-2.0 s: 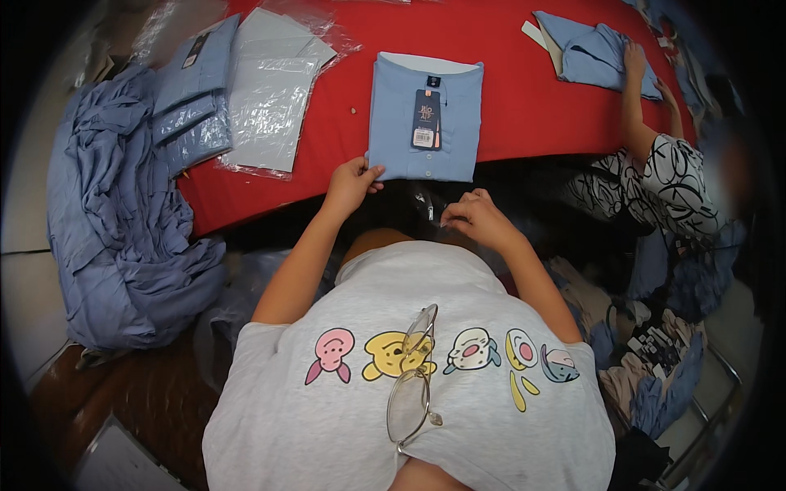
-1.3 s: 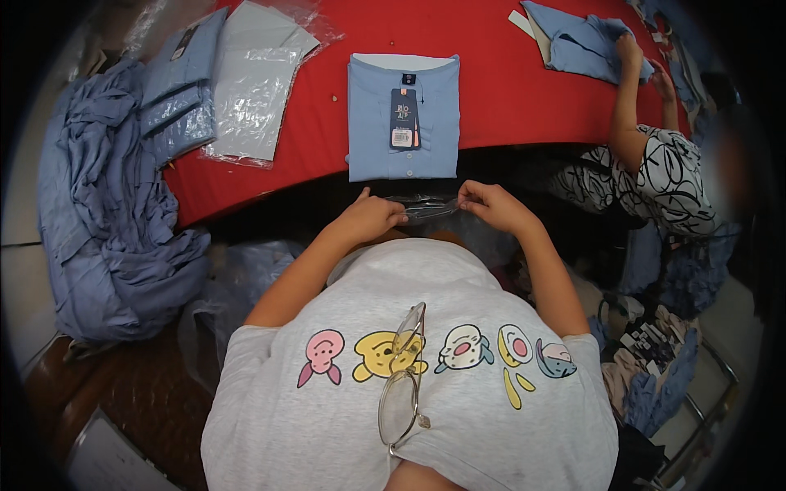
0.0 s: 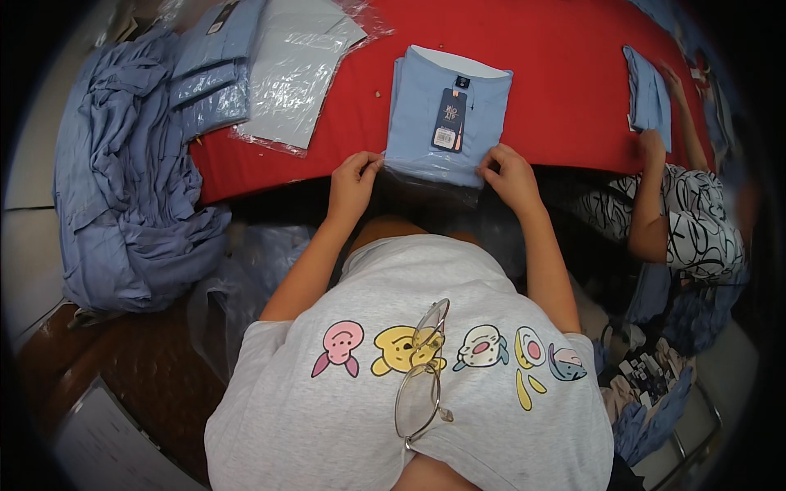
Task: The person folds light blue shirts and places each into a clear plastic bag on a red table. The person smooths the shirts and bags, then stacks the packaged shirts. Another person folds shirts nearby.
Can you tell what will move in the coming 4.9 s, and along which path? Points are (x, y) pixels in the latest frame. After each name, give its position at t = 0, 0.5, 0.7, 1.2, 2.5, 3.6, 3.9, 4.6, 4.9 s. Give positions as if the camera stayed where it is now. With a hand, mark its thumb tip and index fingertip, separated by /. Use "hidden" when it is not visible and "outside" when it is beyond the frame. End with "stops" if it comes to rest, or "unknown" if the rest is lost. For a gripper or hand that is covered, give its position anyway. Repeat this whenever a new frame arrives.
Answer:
clear plastic shirt bag: (430, 184) (437, 169) (437, 171) (441, 168) (440, 178) (440, 170) (440, 161) stops
left hand: (378, 163)/(378, 160) (391, 139)/(384, 140) (387, 140)/(384, 138) (399, 139)/(394, 130) (395, 171)/(394, 161) (402, 141)/(396, 133) (399, 128)/(399, 121) (400, 128)/(400, 123) (399, 122)/(397, 117)
right hand: (483, 170)/(489, 167) (492, 152)/(498, 150) (493, 153)/(497, 148) (494, 146)/(495, 143) (483, 143)/(489, 142) (491, 139)/(493, 137) (492, 133)/(496, 132) (490, 121)/(494, 117) (490, 116)/(495, 113)

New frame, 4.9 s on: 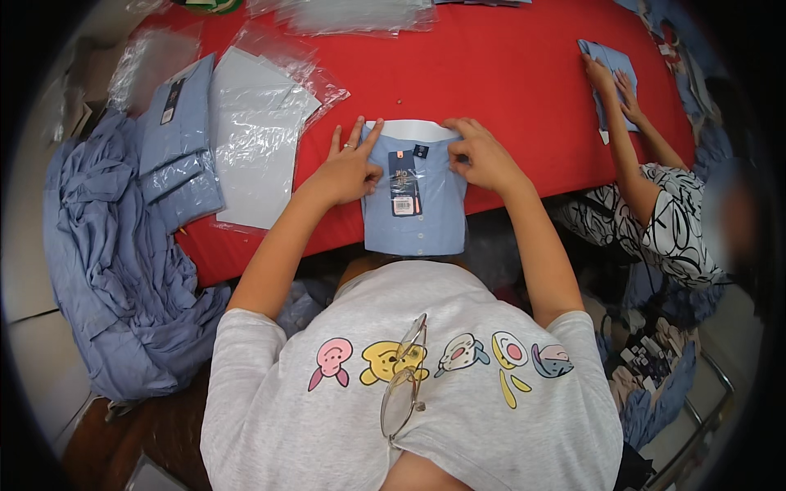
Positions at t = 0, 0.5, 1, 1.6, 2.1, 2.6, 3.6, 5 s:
folded light blue shirt with tag: (414, 188) (416, 187) (414, 184) (412, 185) (425, 107) (416, 132) (405, 97) (417, 97)
clear plastic shirt bag: (414, 217) (414, 217) (413, 203) (412, 188) (425, 118) (405, 111) (403, 106) (414, 99)
left hand: (369, 188)/(366, 184) (369, 196)/(366, 194) (372, 171)/(366, 166) (350, 146)/(344, 144) (386, 151)/(381, 125) (389, 200)/(407, 172) (407, 147)/(417, 127) (426, 153)/(439, 121)
right hand: (458, 165)/(462, 162) (469, 186)/(477, 186) (462, 156)/(465, 152) (485, 133)/(487, 131) (489, 121)/(486, 99) (481, 198)/(486, 183) (430, 180)/(428, 187) (443, 155)/(441, 141)

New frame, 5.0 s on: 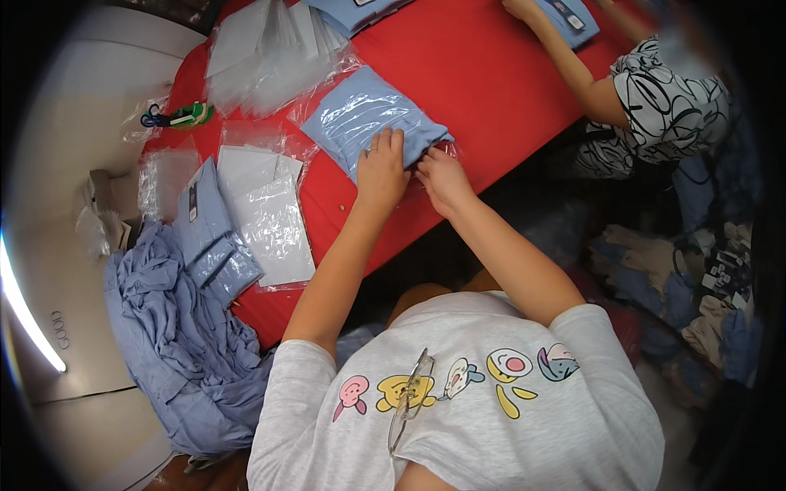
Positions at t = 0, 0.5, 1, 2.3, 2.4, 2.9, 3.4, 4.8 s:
folded light blue shirt with tag: (372, 123) (376, 125) (379, 148) (387, 158) (388, 160) (388, 159) (383, 166) (382, 166)
clear plastic shirt bag: (372, 125) (379, 129) (389, 164) (394, 171) (394, 172) (394, 174) (388, 178) (388, 179)
left hand: (407, 166)/(401, 133) (418, 174)/(403, 126) (412, 199)/(400, 181) (403, 134)/(402, 108) (409, 142)/(402, 110) (404, 161)/(384, 122) (377, 202)/(356, 165) (382, 196)/(363, 161)
right hand: (421, 160)/(416, 149) (422, 186)/(422, 195) (443, 246)/(440, 251) (382, 194)/(389, 156) (396, 202)/(416, 160) (459, 219)/(447, 206) (386, 162)/(374, 129) (402, 140)/(387, 108)

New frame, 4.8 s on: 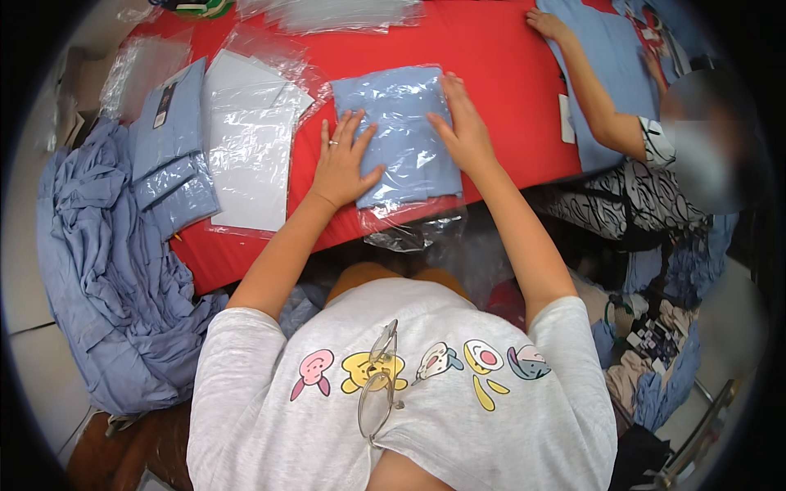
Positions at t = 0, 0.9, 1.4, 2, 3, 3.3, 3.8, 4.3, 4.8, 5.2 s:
folded light blue shirt with tag: (397, 136) (398, 136) (396, 132) (393, 110) (395, 113) (394, 114) (395, 122) (395, 118) (400, 124) (403, 122)
clear plastic shirt bag: (399, 152) (403, 157) (402, 155) (399, 134) (403, 138) (401, 138) (402, 143) (401, 140) (405, 139) (402, 123)
left hand: (383, 166)/(380, 123) (382, 257)/(386, 221) (427, 191)/(443, 163) (430, 164)/(442, 134) (426, 180)/(435, 144) (425, 191)/(437, 158) (409, 220)/(420, 185) (427, 163)/(434, 123) (378, 226)/(395, 203) (367, 161)/(375, 163)
right hand: (432, 121)/(434, 83) (467, 230)/(463, 225) (472, 229)/(472, 225) (431, 218)/(433, 208) (421, 250)/(415, 244) (442, 221)/(440, 216) (484, 223)/(475, 201) (456, 205)/(435, 172) (463, 189)/(448, 174) (463, 140)/(454, 144)

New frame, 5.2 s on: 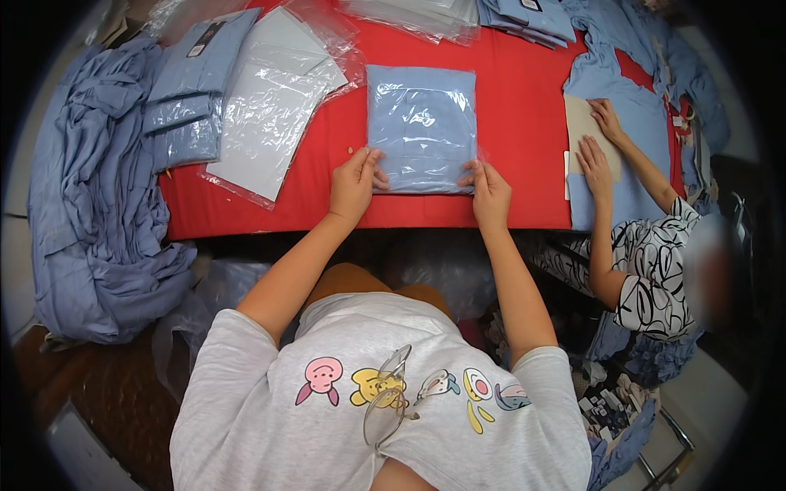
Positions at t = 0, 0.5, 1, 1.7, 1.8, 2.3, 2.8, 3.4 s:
folded light blue shirt with tag: (422, 130) (423, 131) (422, 131) (424, 129) (424, 128) (423, 130) (423, 147) (408, 157)
clear plastic shirt bag: (422, 130) (422, 131) (422, 131) (424, 128) (424, 127) (423, 129) (423, 146) (408, 160)
left hand: (378, 155)/(384, 160) (386, 147)/(387, 148) (409, 159)/(420, 130) (428, 151)/(436, 118) (428, 150)/(435, 115) (434, 141)/(433, 92) (434, 142)/(416, 114) (321, 147)/(389, 163)
right hand: (475, 164)/(464, 166) (476, 152)/(472, 149) (460, 150)/(479, 125) (431, 145)/(442, 117) (437, 140)/(443, 113) (444, 118)/(442, 93) (453, 117)/(456, 90) (459, 196)/(442, 159)

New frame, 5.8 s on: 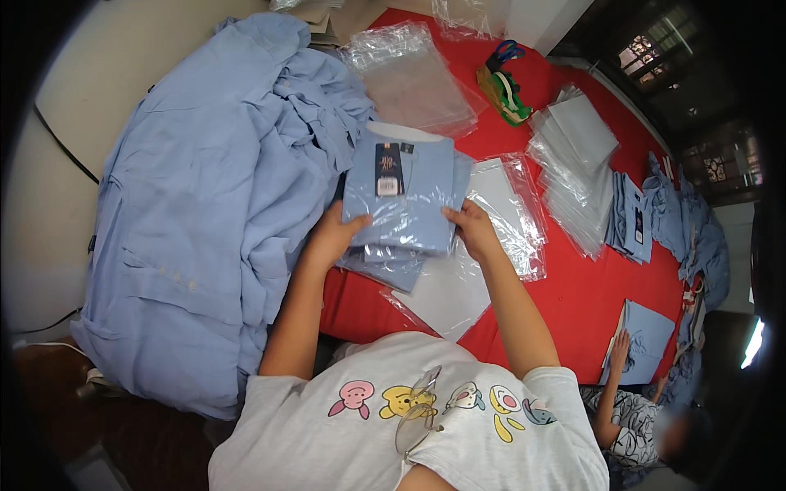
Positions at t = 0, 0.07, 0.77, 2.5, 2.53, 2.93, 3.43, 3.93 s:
folded light blue shirt with tag: (399, 190) (398, 197) (403, 213) (517, 459) (517, 467) outside outside (485, 448)
clear plastic shirt bag: (399, 194) (398, 201) (403, 215) (517, 459) (517, 467) outside outside (485, 448)
stack of bagged light blue shirts: (391, 264) (391, 264) (471, 201) (546, 462) (547, 470) outside (449, 486) (502, 434)
large translucent plastic sack: hidden hidden hidden (496, 486) (496, 486) (496, 486) (515, 474) (549, 476)
left hand: (373, 206)/(360, 193) (372, 224)/(359, 209) (374, 242)/(366, 212) (569, 456)/(556, 443) (575, 456)/(559, 450) (437, 427)/(440, 423) (517, 435)/(526, 447) (545, 440)/(553, 456)
right hand: (441, 200)/(443, 194) (440, 215)/(444, 209) (421, 248)/(425, 227) (510, 475)/(519, 454) (507, 484)/(518, 463) outside outside (487, 456)/(493, 442)

